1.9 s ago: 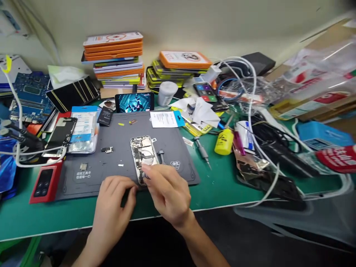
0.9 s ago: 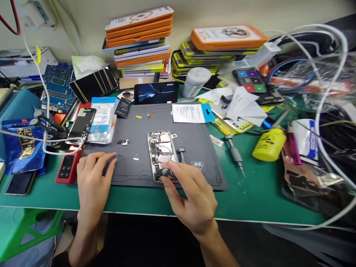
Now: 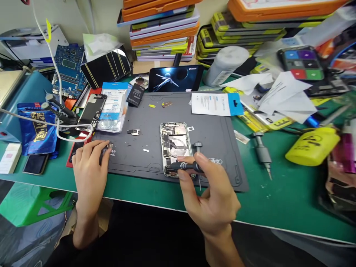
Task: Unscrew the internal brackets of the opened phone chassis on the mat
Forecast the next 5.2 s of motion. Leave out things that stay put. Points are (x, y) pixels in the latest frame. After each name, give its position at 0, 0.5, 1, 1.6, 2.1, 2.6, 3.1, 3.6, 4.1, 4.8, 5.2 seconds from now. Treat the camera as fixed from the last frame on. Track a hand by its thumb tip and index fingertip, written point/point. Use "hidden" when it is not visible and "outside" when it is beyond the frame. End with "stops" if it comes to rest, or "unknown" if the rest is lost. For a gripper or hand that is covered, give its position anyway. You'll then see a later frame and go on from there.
dark precision screwdriver: (185, 166) (214, 172) (243, 177) (224, 166) (198, 169) (184, 179) stops
small metal bracket: (110, 147) (113, 152) (164, 167) (170, 161) (170, 161) (171, 162) (172, 161) (173, 162) (174, 159) (171, 161) (172, 162)
left hand: (110, 149)/(110, 143) (113, 155)/(110, 151) (159, 170)/(159, 163) (166, 165)/(168, 157) (163, 167)/(169, 159) (160, 168)/(168, 162) (160, 170)/(169, 161) (160, 169)/(170, 163) (170, 163)/(168, 158) (169, 164)/(168, 159) (160, 173)/(170, 162)
right hand: (179, 170)/(201, 159) (193, 171)/(238, 160) (223, 176)/(288, 160) (203, 172)/(226, 151) (194, 164)/(189, 159) (180, 170)/(176, 164) stops

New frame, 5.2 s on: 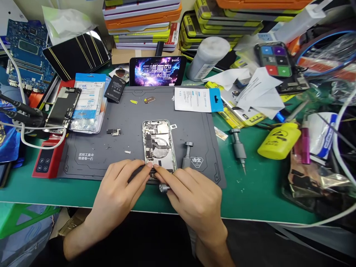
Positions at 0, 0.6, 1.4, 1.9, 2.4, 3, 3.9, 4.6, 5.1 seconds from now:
dark precision screwdriver: (164, 188) (162, 183) (159, 180) (159, 181) (158, 182) (206, 165) (225, 152) (225, 152) (229, 144)
left hand: (141, 177)/(151, 165) (141, 177)/(149, 167) (143, 176)/(149, 166) (143, 178)/(149, 167) (143, 176)/(150, 166) (142, 177)/(149, 167) (137, 178)/(139, 183) (140, 178)/(141, 179) (141, 177)/(143, 177)
right hand: (161, 174)/(157, 167) (160, 168)/(155, 161) (168, 167)/(155, 162) (168, 167)/(155, 162) (169, 168)/(155, 162) (187, 158)/(201, 137) (166, 96)/(159, 81) (212, 113)/(209, 113) (229, 132)/(234, 134)

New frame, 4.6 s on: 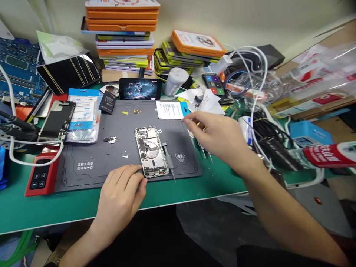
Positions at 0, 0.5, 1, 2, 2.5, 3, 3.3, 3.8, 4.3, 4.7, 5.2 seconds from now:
dark precision screwdriver: (201, 147) (201, 143) (210, 133) (207, 140) stops
silver-gray precision screwdriver: (168, 159) (168, 159) (168, 159) (220, 155) (157, 163) (101, 171) (129, 166) (148, 162) (150, 165) (153, 168) (154, 167)
left hand: (141, 179)/(142, 179) (142, 178)/(144, 178) (142, 179)/(145, 179) (144, 179)/(145, 179) (93, 178)/(99, 180) (82, 174)/(85, 176) (96, 174)/(92, 163) (122, 177)/(126, 172) (120, 182)/(130, 172) (125, 185)/(132, 174) (126, 188)/(134, 174)
right hand: (187, 121)/(184, 121) (199, 134)/(203, 135) (202, 135)/(201, 131) (204, 158)/(213, 131) unknown

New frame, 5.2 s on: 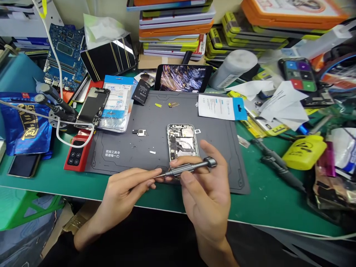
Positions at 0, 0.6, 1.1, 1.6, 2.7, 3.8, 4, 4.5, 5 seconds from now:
silver-gray precision screwdriver: (188, 168) (184, 168) (188, 169) (193, 173) (191, 172) (189, 170) (190, 171) (184, 170) (184, 171)
left hand: (151, 182)/(162, 170) (149, 182)/(162, 171) (149, 178)/(161, 169) (150, 179)/(163, 170) (146, 174)/(156, 168) (148, 177)/(159, 175) (151, 179)/(160, 172) (153, 181)/(164, 172) (154, 184)/(162, 176)
right hand: (185, 171)/(201, 145) (183, 169)/(195, 144) (186, 173)/(202, 148) (187, 176)/(211, 153) (182, 179)/(209, 154) (191, 172)/(204, 149) (191, 173)/(205, 149) (187, 171)/(194, 148) (185, 173)/(193, 150)

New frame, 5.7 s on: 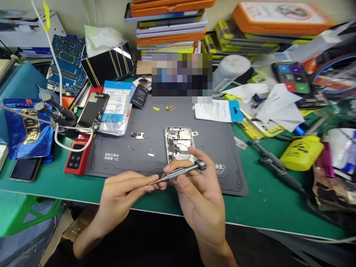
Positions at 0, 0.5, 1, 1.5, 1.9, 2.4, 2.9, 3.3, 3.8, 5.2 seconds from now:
silver-gray precision screwdriver: (181, 172) (183, 171) (180, 171) (180, 173) (181, 172) (183, 175) (179, 178) (176, 175) (182, 173) (226, 172)
left hand: (151, 186)/(159, 176) (148, 182)/(160, 171) (150, 186)/(162, 174) (153, 189)/(162, 176) (155, 190)/(163, 176) (154, 190)/(161, 175) (153, 191)/(159, 179) (154, 188)/(160, 176) (155, 187)/(162, 175) (156, 189)/(166, 180)
right hand: (182, 173)/(189, 151) (185, 173)/(195, 150) (182, 172)/(188, 151) (182, 174)/(187, 152) (182, 174)/(188, 152) (181, 176)/(190, 157) (174, 178)/(185, 170) (176, 176)/(185, 167) (184, 172)/(190, 156) (214, 171)/(246, 150)

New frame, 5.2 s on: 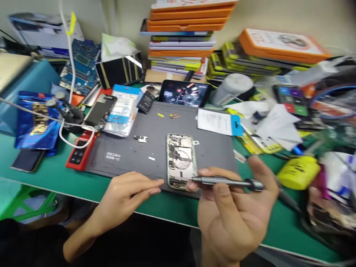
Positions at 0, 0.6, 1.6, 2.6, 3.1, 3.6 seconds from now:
silver-gray precision screwdriver: (227, 182) (223, 186) (212, 179) (201, 184) stops
left hand: (156, 192)/(167, 183) (160, 176)/(174, 172) (163, 181)/(175, 173) (167, 183)/(174, 174) stops
right hand: (215, 180)/(247, 162) (196, 180)/(250, 175) (191, 180)/(230, 169) (189, 188)/(213, 175) (198, 191)/(216, 184) (200, 180)/(210, 180)

